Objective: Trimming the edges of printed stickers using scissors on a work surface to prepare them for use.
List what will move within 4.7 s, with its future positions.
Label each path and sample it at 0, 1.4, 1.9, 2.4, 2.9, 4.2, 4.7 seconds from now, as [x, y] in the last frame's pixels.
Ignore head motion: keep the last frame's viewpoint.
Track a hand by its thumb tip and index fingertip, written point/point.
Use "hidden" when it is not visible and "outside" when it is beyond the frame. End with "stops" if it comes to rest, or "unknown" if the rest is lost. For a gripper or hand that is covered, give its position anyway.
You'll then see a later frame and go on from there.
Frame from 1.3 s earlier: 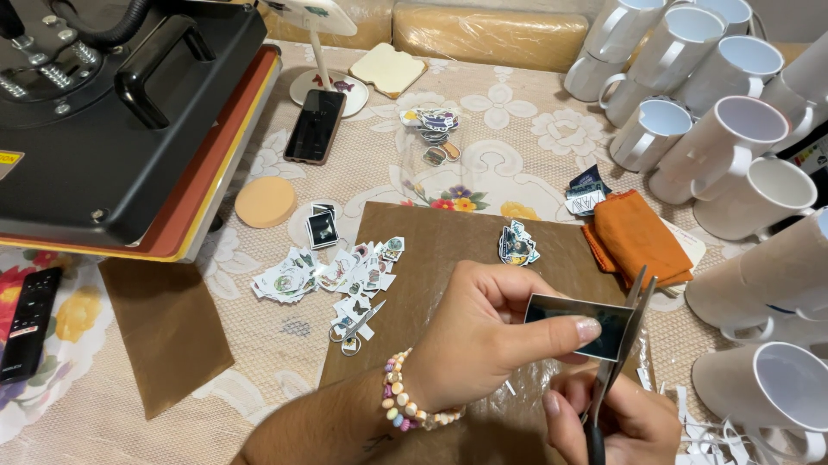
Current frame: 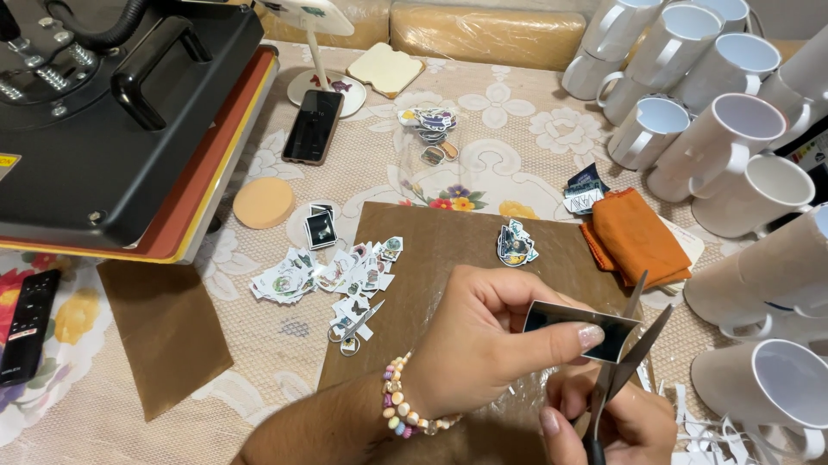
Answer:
black-handled scissors: [605, 378] [604, 374] [606, 376] [666, 377] [581, 416] [438, 405] [374, 358]
dark green rectangular sticker: [581, 333] [580, 331] [580, 333] [433, 219] [439, 233] [424, 241] [424, 241]
left hand: [593, 339]/[586, 322] [593, 336]/[583, 324] [594, 337]/[582, 326] [451, 219]/[451, 202] [433, 231]/[428, 223] [437, 373]/[444, 392] [372, 322]/[382, 346]
right hand: [542, 408]/[569, 423] [543, 402]/[571, 425] [544, 405]/[572, 429] [607, 404]/[617, 405] [551, 457]/[558, 452] outside/[463, 401] [503, 368]/[510, 321]

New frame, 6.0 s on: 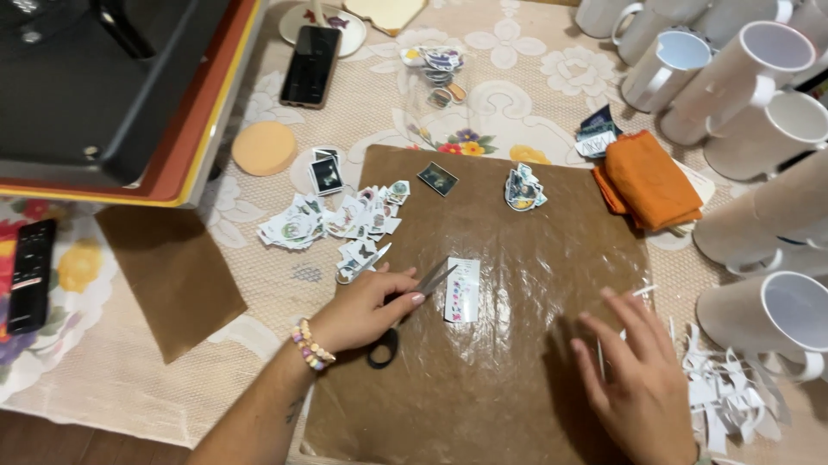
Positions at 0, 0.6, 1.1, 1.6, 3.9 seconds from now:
black-handled scissors: [409, 306] [489, 321] [535, 305] [526, 297] [514, 293]
left hand: [420, 297]/[402, 316] [492, 296]/[487, 315] [575, 377]/[528, 398] unknown
right hand: [576, 346]/[583, 318] [508, 369]/[481, 319] [525, 336]/[519, 290] [531, 336]/[536, 293] [528, 311]/[532, 273]

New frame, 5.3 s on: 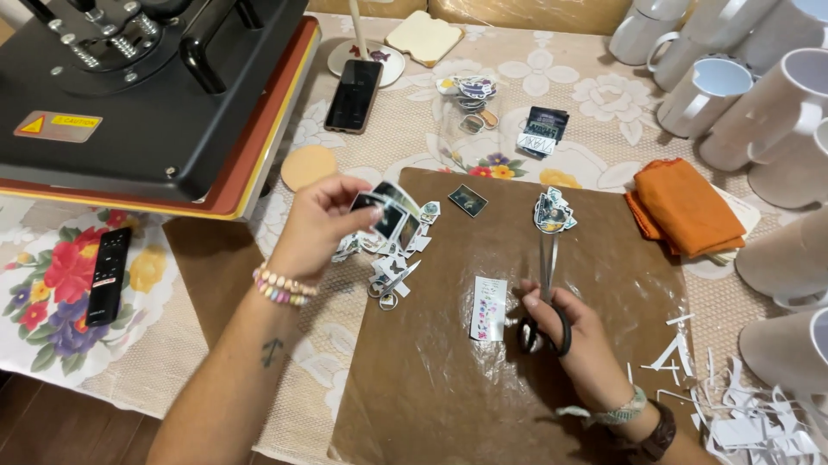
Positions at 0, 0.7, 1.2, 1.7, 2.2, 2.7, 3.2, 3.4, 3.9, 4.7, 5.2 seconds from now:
black-handled scissors: [546, 292] [489, 291] [608, 321] [590, 325] [626, 298] [691, 309] [614, 363] [620, 366] stops
black sticker with white border: [376, 216] [410, 331] [513, 309] [522, 299] [554, 296] [594, 291] [595, 290] [602, 295] [608, 303] stops
small stack of dark photo stickers: [395, 207] [428, 341] [526, 335] [539, 338] stops
left hand: [381, 216]/[379, 193] [416, 331]/[413, 313] [517, 306]/[514, 297] [525, 294]/[525, 301] [574, 309]/[568, 309] [609, 293]/[603, 299] [613, 283]/[599, 292] [616, 290]/[605, 296] [623, 298]/[610, 306] stops
right hand: [526, 300]/[517, 295] [485, 288]/[471, 283] [588, 320]/[584, 307] [547, 337]/[566, 325] [576, 309]/[598, 296] [618, 321]/[647, 301] [566, 376]/[589, 389] [573, 380]/[591, 398] [576, 389]/[596, 410] [581, 388]/[596, 410] [580, 386]/[592, 404]

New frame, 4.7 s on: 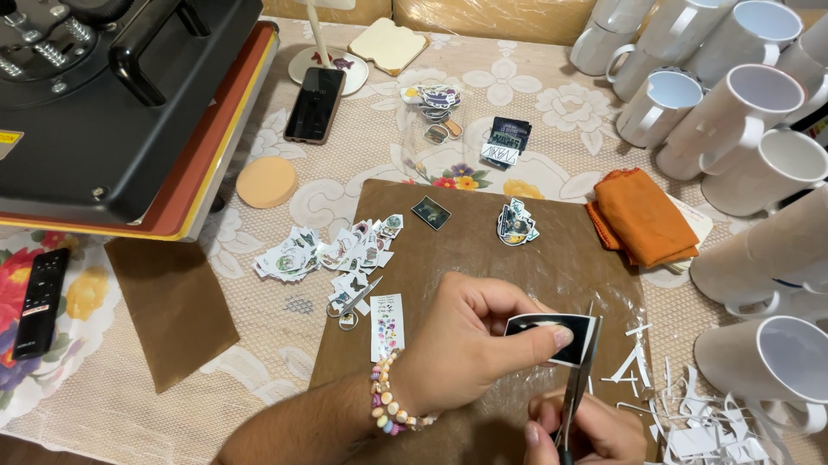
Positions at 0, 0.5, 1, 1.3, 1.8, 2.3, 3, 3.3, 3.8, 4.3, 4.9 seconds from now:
black-handled scissors: [572, 394] [573, 394] [572, 390] [574, 391] [580, 390] [593, 384] [558, 369] [559, 369] [558, 368] stops
black sticker with white border: [550, 338] [551, 339] [549, 339] [550, 340] [551, 341] [553, 313] [544, 315] stops
left hand: [564, 335]/[553, 339] [566, 336]/[551, 339] [567, 336]/[555, 338] [569, 336]/[555, 341] [572, 337]/[561, 335] [564, 324]/[563, 320] [549, 317]/[530, 336] [548, 319]/[529, 337] [548, 320]/[537, 332] [549, 321]/[541, 326] [549, 321]/[539, 325]
right hand: [529, 421]/[544, 443] [529, 418]/[541, 435] [529, 415]/[539, 437] [533, 412]/[536, 433] [538, 406]/[539, 431] [536, 402]/[556, 402] [506, 398]/[530, 410] [506, 397]/[531, 409] [505, 397]/[530, 408] [506, 388]/[529, 409] [506, 384]/[517, 401]

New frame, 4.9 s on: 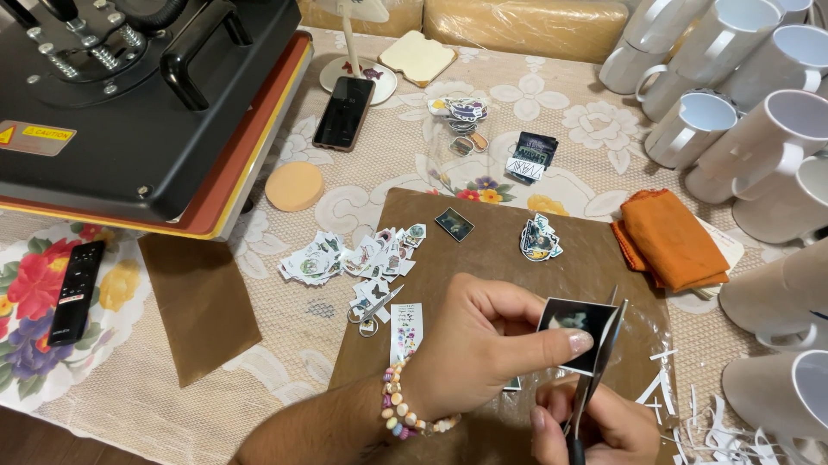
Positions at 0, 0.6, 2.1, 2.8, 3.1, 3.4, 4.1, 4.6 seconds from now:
black-handled scissors: [586, 384] [585, 383] [646, 377] [675, 385] [619, 393] [596, 398] [598, 393] [600, 386]
black sticker with white border: [574, 335] [574, 334] [578, 351] [592, 369] [566, 366] [566, 379] stops
left hand: [584, 342]/[573, 346] [586, 342]/[568, 352] [592, 352]/[595, 348] [599, 357]/[601, 348] [585, 342]/[592, 334] [587, 351]/[586, 346] [588, 363]/[582, 361] [587, 360]/[580, 361]
right hand: [534, 403]/[544, 421] [535, 401]/[554, 432] [580, 385]/[605, 399] [607, 379]/[644, 399] [568, 416]/[575, 409] [539, 390]/[547, 388] [548, 408]/[545, 358] [548, 409]/[551, 389]

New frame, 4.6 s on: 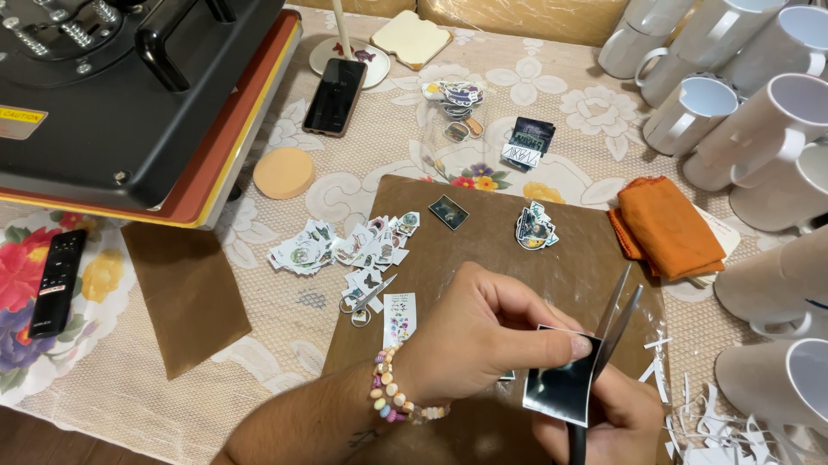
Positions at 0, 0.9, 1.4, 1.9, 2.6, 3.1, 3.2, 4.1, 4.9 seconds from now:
black-handled scissors: [594, 375] [596, 370] [704, 365] [600, 382] [576, 372] stops
black sticker with white border: [561, 375] [562, 374] [596, 347] [555, 315] [556, 322] [560, 328] stops
left hand: [582, 349]/[575, 350] [583, 345]/[577, 347] [583, 345]/[589, 340] [572, 317]/[574, 303] [569, 319]/[559, 321] [572, 328]/[564, 326] stops
right hand: [542, 398]/[545, 378] [543, 394]/[550, 397] [618, 354]/[656, 377] [539, 397]/[567, 401] [519, 396]/[552, 417] [522, 394]/[553, 411] [522, 395]/[552, 411] [527, 390]/[547, 404] [527, 393]/[546, 406]

